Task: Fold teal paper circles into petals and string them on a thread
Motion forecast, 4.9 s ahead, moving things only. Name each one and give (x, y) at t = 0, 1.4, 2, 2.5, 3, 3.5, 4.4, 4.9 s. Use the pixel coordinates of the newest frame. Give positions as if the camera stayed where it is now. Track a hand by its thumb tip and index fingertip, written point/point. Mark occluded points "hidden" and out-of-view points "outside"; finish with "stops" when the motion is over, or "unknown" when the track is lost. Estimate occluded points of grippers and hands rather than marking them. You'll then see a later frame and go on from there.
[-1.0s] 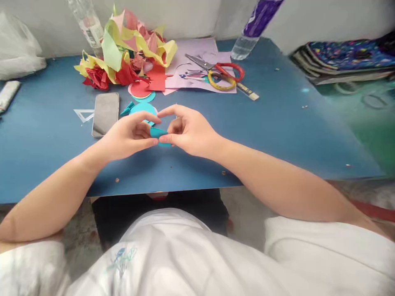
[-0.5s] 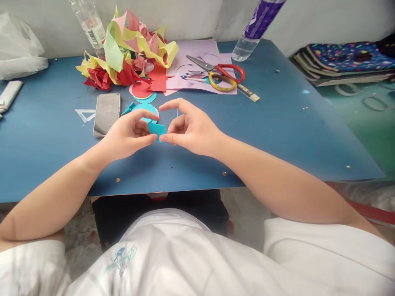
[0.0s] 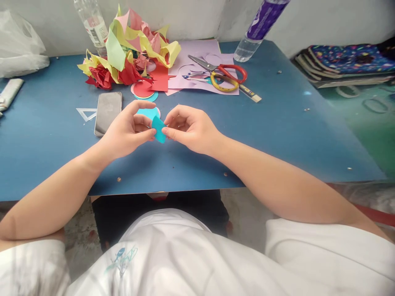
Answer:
folded teal paper circle: (159, 129) (159, 133) (158, 128) (159, 130) (161, 130) (161, 129) (162, 137) (162, 135)
left hand: (161, 136)/(155, 110) (160, 139)/(161, 125) (166, 129)/(155, 131) (162, 132)/(154, 122) (166, 137)/(156, 127) (166, 134)/(158, 125) (168, 141)/(152, 145) (167, 138)/(151, 145)
right hand: (161, 135)/(166, 127) (161, 142)/(165, 128) (152, 134)/(164, 131) (152, 134)/(164, 130) (156, 140)/(167, 126) (155, 137)/(168, 124) (152, 133)/(164, 132) (153, 129)/(166, 135)

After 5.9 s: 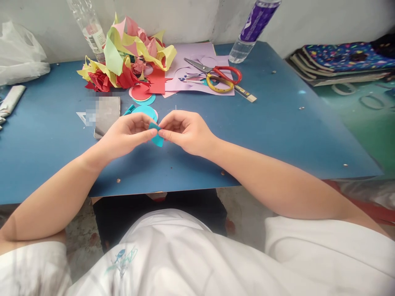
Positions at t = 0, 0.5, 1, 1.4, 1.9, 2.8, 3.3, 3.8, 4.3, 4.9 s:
folded teal paper circle: (157, 135) (157, 129) (154, 126) (153, 128) (154, 128) (158, 130) (156, 131) (149, 126) stops
long thin needle: (176, 108) (176, 108) (176, 108) (176, 108) (176, 108) (176, 108) (176, 108) (176, 108) (176, 113) (176, 118)
left hand: (167, 136)/(156, 133) (159, 138)/(152, 111) (155, 133)/(149, 111) (159, 134)/(154, 119) (156, 136)/(156, 122) (160, 143)/(156, 122) (164, 141)/(158, 130) (157, 132)/(150, 133) (162, 135)/(151, 132) (157, 135)/(151, 135)
right hand: (151, 139)/(160, 131) (160, 133)/(162, 125) (162, 131)/(157, 125) (159, 135)/(158, 136) (155, 137)/(159, 135) (158, 138)/(170, 127) (158, 133)/(162, 125) (166, 120)/(167, 120) unknown

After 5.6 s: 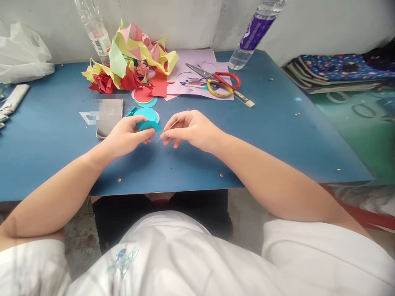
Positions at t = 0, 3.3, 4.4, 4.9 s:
folded teal paper circle: (149, 126) (151, 131) (152, 132) (153, 133)
right hand: (161, 137)/(165, 134) (154, 140)/(161, 134) (153, 143)/(161, 139) (156, 143)/(166, 140)

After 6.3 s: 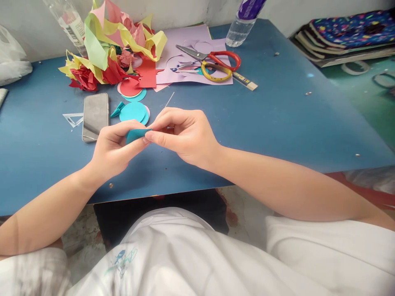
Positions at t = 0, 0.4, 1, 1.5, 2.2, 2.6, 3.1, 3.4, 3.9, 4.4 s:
long thin needle: (163, 109) (163, 114) (159, 107) (160, 107) (148, 108) (153, 110) (156, 107) (157, 109) (153, 112) (145, 115)
left hand: (162, 146)/(151, 143) (161, 147)/(152, 139) (154, 149)/(146, 136) (158, 144)/(150, 141) (159, 150)/(150, 145) (159, 147)/(149, 142) (156, 146)/(143, 147) (151, 143)/(144, 148) (149, 143)/(145, 146) (143, 145)/(142, 148)

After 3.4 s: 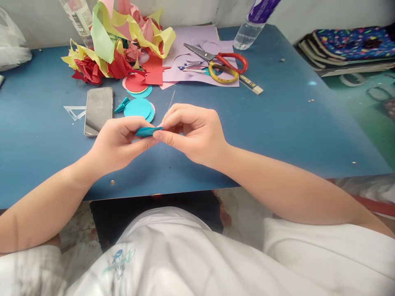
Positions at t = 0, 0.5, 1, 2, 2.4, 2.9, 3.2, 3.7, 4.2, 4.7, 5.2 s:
folded teal paper circle: (147, 132) (147, 132) (146, 133) (146, 133) (144, 132) (146, 125) (148, 127) (153, 125) (151, 126) (149, 136) (147, 129)
long thin needle: (170, 104) (164, 107) (155, 110) (183, 104) (203, 100) (166, 112) (164, 115) (166, 115) (162, 118) (163, 113) (164, 108)
left hand: (158, 140)/(151, 145) (156, 140)/(152, 143) (150, 142)/(149, 145) (156, 135)/(152, 142) (153, 134)/(152, 138) (150, 132)/(147, 133) (153, 136)/(149, 136) (163, 137)/(154, 131) (156, 132)/(147, 126) (155, 149)/(153, 134) (156, 140)/(148, 131)
right hand: (143, 143)/(160, 139) (149, 143)/(158, 137) (143, 142)/(157, 139) (154, 133)/(152, 136) (185, 111)/(179, 126) (166, 121)/(158, 121) (157, 126)/(158, 129) (150, 129)/(159, 122) (151, 135)/(153, 121) (157, 137)/(148, 133) (155, 123)/(153, 122)

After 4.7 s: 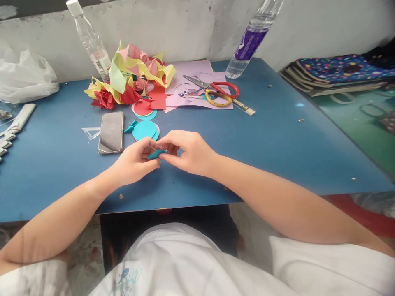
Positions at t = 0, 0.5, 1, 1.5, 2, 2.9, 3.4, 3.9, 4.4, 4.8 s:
folded teal paper circle: (156, 154) (155, 148) (152, 147) (154, 146) (154, 148) (154, 149) (155, 152) stops
left hand: (162, 166)/(160, 152) (163, 158)/(155, 150) (170, 157)/(153, 145) (171, 155)/(156, 144) (170, 155)/(159, 145) (169, 156)/(158, 150) (175, 157)/(162, 162) (169, 157)/(161, 161) (172, 158)/(163, 162) (175, 159)/(163, 163)
right hand: (163, 156)/(155, 152) (162, 144)/(160, 143) (162, 144)/(161, 146) (166, 140)/(159, 140) (164, 147)/(175, 137) (157, 159)/(163, 153) (156, 166)/(166, 156) (160, 158)/(161, 157) (159, 157)/(163, 161) (159, 160)/(164, 159)

